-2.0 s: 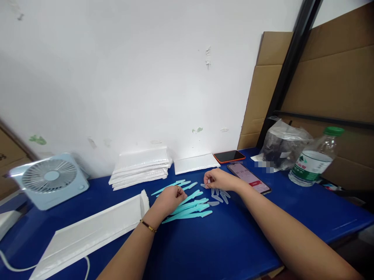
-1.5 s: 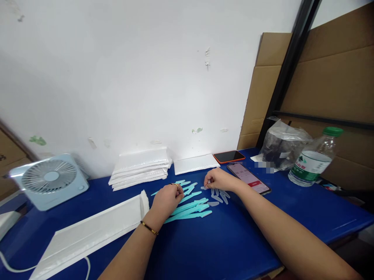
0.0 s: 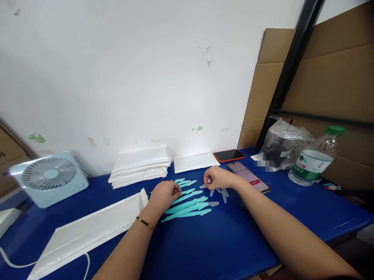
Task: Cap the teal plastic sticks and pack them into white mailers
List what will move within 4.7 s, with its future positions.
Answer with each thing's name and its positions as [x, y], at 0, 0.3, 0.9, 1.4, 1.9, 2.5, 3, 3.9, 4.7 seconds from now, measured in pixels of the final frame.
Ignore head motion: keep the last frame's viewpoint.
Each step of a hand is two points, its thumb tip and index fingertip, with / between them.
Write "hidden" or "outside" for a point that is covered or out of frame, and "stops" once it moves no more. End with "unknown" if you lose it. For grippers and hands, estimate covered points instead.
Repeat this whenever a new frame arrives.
left hand: [180, 194]/[180, 196] [180, 194]/[180, 195] [186, 192]/[184, 191] [187, 198]/[185, 197] [187, 190]/[184, 192] [187, 190]/[184, 191] [186, 201]/[185, 200] [185, 191]/[188, 193] [185, 191]/[184, 194]
right hand: [211, 187]/[208, 188] [205, 189]/[203, 185] [211, 191]/[207, 188] [208, 183]/[205, 181] [208, 180]/[207, 179] [202, 187]/[201, 184] [220, 178]/[220, 178] [201, 188]/[199, 186] [213, 179]/[214, 178]

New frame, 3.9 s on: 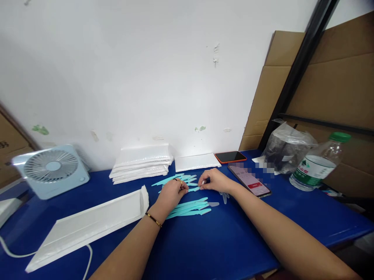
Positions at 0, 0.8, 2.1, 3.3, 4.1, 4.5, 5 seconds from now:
left hand: [186, 190]/[188, 192] [186, 190]/[184, 193] [187, 197]/[184, 199] [185, 185]/[184, 185] [183, 193]/[183, 195] stops
right hand: [201, 188]/[199, 186] [214, 179]/[215, 178] [212, 188]/[212, 187] [205, 180]/[203, 178] [210, 189]/[207, 187] [208, 189]/[205, 186] [206, 190]/[206, 189]

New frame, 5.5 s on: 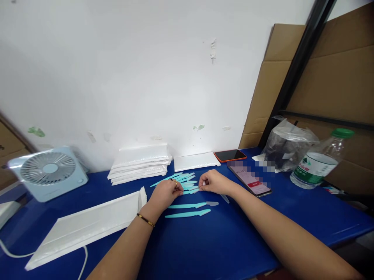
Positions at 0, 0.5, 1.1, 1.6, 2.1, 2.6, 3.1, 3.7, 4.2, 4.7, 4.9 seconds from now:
bunch of teal plastic sticks: [183, 182] [183, 182] [183, 182] [183, 182] [183, 182] [183, 182] [183, 182] [183, 182] [183, 182] [187, 189] [195, 193]
teal plastic stick: [188, 215] [188, 215] [188, 215] [188, 215] [188, 215] [188, 215] [190, 205] [189, 204] [191, 199] hidden hidden
teal plastic stick: [186, 206] [186, 206] [186, 206] [188, 206] [187, 195] [187, 193] hidden hidden hidden hidden hidden
translucent plastic cap: [213, 204] [213, 204] [213, 204] [213, 204] [213, 204] [213, 204] [210, 197] [213, 198] [204, 197] hidden hidden
translucent plastic cap: [225, 198] [225, 198] [225, 198] [224, 197] [208, 189] [197, 191] hidden hidden hidden hidden hidden
left hand: [181, 193]/[182, 194] [183, 193]/[184, 194] [188, 195]/[189, 195] [191, 204]/[190, 201] [186, 197]/[185, 201] [186, 192]/[186, 194] [188, 207]/[189, 211] [187, 204]/[188, 209] [190, 198]/[188, 193] [188, 203]/[176, 177] [190, 203]/[187, 186]
right hand: [201, 190]/[201, 189] [201, 190]/[202, 187] [201, 193]/[200, 193] [224, 199]/[224, 191] [211, 190]/[206, 191] [200, 192]/[197, 191] [216, 199]/[213, 200] [216, 196]/[213, 199] [207, 197]/[204, 199] [202, 200]/[196, 171] [202, 200]/[194, 173]

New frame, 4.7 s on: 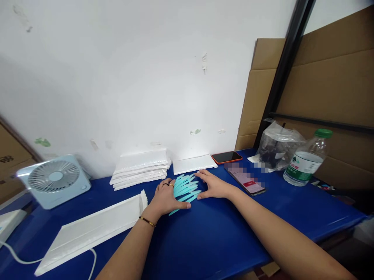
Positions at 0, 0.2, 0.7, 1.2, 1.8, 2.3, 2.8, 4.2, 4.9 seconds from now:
white bubble mailer: [95, 228] [95, 228] [95, 228] [95, 228] [95, 228] [95, 228] [95, 228] [168, 208] [183, 185]
bunch of teal plastic sticks: [185, 189] [190, 191] [196, 192] [195, 198] [214, 221] [217, 224] [200, 210] [203, 194] hidden
left hand: [187, 204]/[176, 180] [189, 204]/[186, 188] [190, 200]/[188, 194] unknown
right hand: [200, 200]/[194, 174] [200, 201]/[193, 176] [199, 193]/[195, 180] [183, 191]/[185, 190] [214, 233]/[215, 228] [210, 239]/[212, 232] [191, 207]/[188, 197] [204, 189]/[199, 183] [198, 158]/[185, 155]

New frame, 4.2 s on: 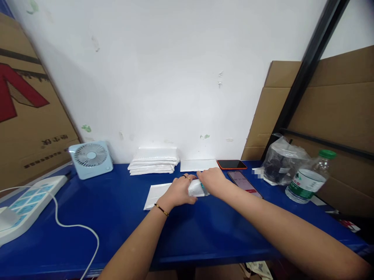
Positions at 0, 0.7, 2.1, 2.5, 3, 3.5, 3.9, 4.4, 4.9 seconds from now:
white bubble mailer: [172, 194] [188, 175] [188, 207] [186, 203] [163, 149] [155, 151] stops
white bubble mailer: [199, 165] [199, 165] [199, 165] [199, 165] [199, 165] [193, 165] [189, 179] [189, 188] [191, 185]
left hand: [196, 200]/[197, 180] [199, 174]/[198, 159] [186, 236]/[185, 241] [187, 219]/[182, 229] [144, 157]/[133, 150] [147, 155]/[137, 151] [177, 179]/[176, 162] [178, 198]/[185, 181] [181, 197]/[185, 175]
right hand: [205, 185]/[202, 179] [202, 153]/[193, 151] [198, 249]/[196, 239] [200, 225]/[196, 229] [180, 140]/[180, 143] [190, 159]/[192, 156] [192, 183]/[193, 172] [206, 170]/[203, 170] [204, 169]/[206, 169]

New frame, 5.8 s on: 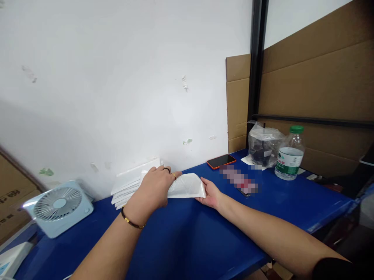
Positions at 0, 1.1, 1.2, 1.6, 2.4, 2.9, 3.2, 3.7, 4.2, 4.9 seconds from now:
white bubble mailer: [178, 187] [156, 205] [154, 206] [128, 216] [110, 241] stops
teal plastic stick: hidden hidden hidden hidden hidden [196, 190] [190, 191] [183, 191] stops
teal plastic stick: hidden hidden hidden hidden hidden hidden hidden hidden [190, 200] [185, 194]
left hand: [166, 201]/[181, 176] [132, 214]/[151, 193] [129, 215]/[148, 193] [95, 233]/[118, 205] [173, 225]/[176, 215] [194, 207]/[191, 193] [182, 194]/[184, 196] [174, 195]/[174, 197] [182, 205]/[180, 208] [176, 198]/[176, 200]
right hand: [199, 178]/[193, 179] [199, 177]/[203, 186] [199, 178]/[203, 186] [198, 180]/[202, 185] [207, 189]/[205, 182] [209, 194]/[205, 188] [201, 188]/[201, 186] [202, 184]/[203, 183] [204, 191]/[202, 190] [201, 188]/[201, 187]

